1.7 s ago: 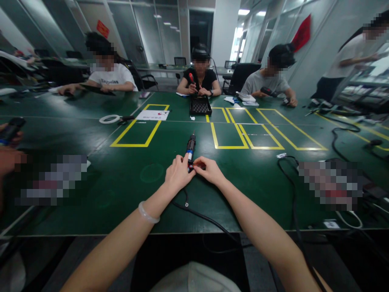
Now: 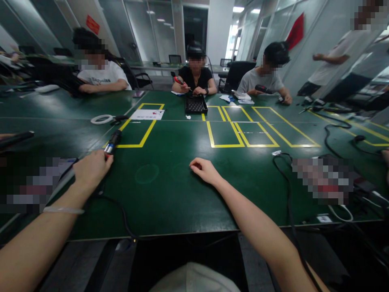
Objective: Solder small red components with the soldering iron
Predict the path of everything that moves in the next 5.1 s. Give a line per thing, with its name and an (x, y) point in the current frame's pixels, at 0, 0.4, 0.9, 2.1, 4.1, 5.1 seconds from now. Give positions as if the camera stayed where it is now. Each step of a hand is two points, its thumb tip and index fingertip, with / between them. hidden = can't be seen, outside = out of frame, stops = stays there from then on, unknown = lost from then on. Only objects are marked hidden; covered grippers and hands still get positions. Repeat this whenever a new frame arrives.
black and blue corded soldering tool: (109, 148) (108, 149) (108, 149) (108, 149) (113, 149) (179, 155)
small red component: hidden (159, 162) (183, 168) (185, 168) (185, 167) (189, 166)
left hand: (115, 157)/(104, 158) (160, 157)/(159, 158) (184, 164)/(188, 162) (183, 165)/(185, 170) (122, 162)/(113, 150) (187, 175)/(183, 158)
right hand: (192, 168)/(190, 168) (192, 168)/(189, 167) (186, 173)/(185, 170) (188, 166)/(188, 167) (188, 170)/(188, 167) (192, 167)/(191, 164)

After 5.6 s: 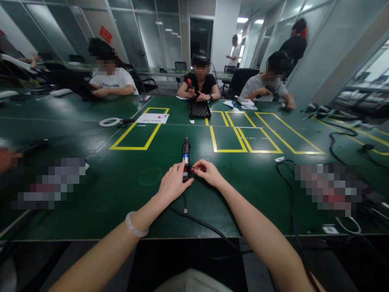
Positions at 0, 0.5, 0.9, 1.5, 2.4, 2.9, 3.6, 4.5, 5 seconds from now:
black and blue corded soldering tool: (185, 158) (186, 158) (186, 158) (187, 159) (188, 159) (187, 158) (137, 154) (116, 151) (118, 149)
small red component: (193, 170) (193, 171) (192, 170) (193, 171) (191, 172) (184, 172) (133, 167) hidden hidden
left hand: (191, 179)/(187, 161) (192, 179)/(188, 161) (192, 178)/(186, 161) (191, 180)/(187, 162) (192, 177)/(188, 162) (188, 174)/(188, 161) (138, 168)/(137, 157) (120, 162)/(116, 157) (157, 159)/(158, 152)

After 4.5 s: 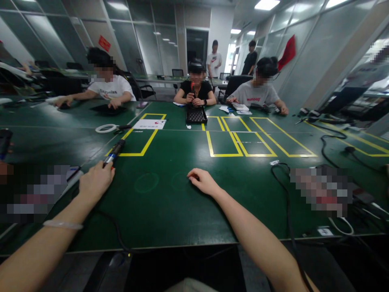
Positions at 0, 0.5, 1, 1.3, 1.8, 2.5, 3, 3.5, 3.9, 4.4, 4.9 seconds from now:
black and blue corded soldering tool: (112, 158) (114, 157) (114, 157) (114, 157) (114, 157) (114, 157) (112, 156) (114, 155) (123, 158) (172, 160) (185, 163)
left hand: (116, 169)/(112, 164) (153, 165)/(154, 158) (191, 172)/(192, 166) (189, 171)/(192, 167) (191, 177)/(191, 173) (163, 163)/(162, 158) (113, 169)/(97, 167) (116, 170)/(111, 158) (133, 167)/(127, 160) (177, 177)/(174, 164) (188, 182)/(187, 168)

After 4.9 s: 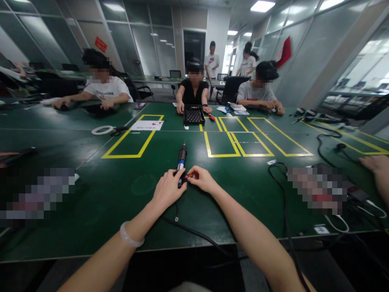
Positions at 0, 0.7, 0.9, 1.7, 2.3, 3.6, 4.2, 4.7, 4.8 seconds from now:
black and blue corded soldering tool: (181, 165) (182, 164) (182, 163) (162, 164) (118, 161) (114, 160) stops
left hand: (185, 183)/(184, 169) (187, 182)/(187, 170) (188, 181)/(187, 170) (163, 179)/(164, 168) (120, 171)/(119, 162) (184, 171)/(187, 168) (188, 180)/(188, 174) (186, 177)/(186, 175) (185, 177)/(186, 175)

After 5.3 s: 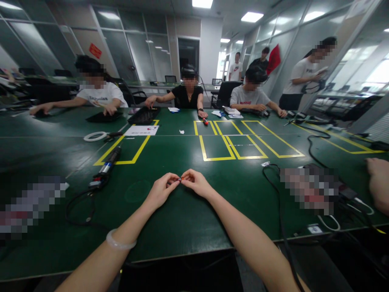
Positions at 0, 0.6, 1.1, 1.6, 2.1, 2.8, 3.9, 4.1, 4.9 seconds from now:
black and blue corded soldering tool: (106, 168) (106, 168) (106, 168) (106, 168) (106, 168) (106, 168) (152, 170) (170, 171) (175, 170)
left hand: (179, 181)/(180, 180) (180, 182)/(180, 181) (179, 183)/(180, 180) (179, 183)/(180, 180) (178, 183)/(179, 180) (170, 180)/(172, 178) (162, 186)/(157, 171) (176, 188)/(173, 171) (182, 187)/(180, 172)

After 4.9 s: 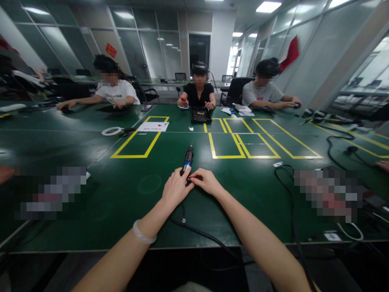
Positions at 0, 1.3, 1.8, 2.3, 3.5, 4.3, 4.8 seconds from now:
black and blue corded soldering tool: (187, 165) (141, 162) (123, 160) (120, 161) stops
small red component: (189, 178) hidden (121, 171) hidden (188, 174) stops
left hand: (192, 182)/(191, 168) (142, 175)/(142, 166) (125, 172)/(118, 166) unknown

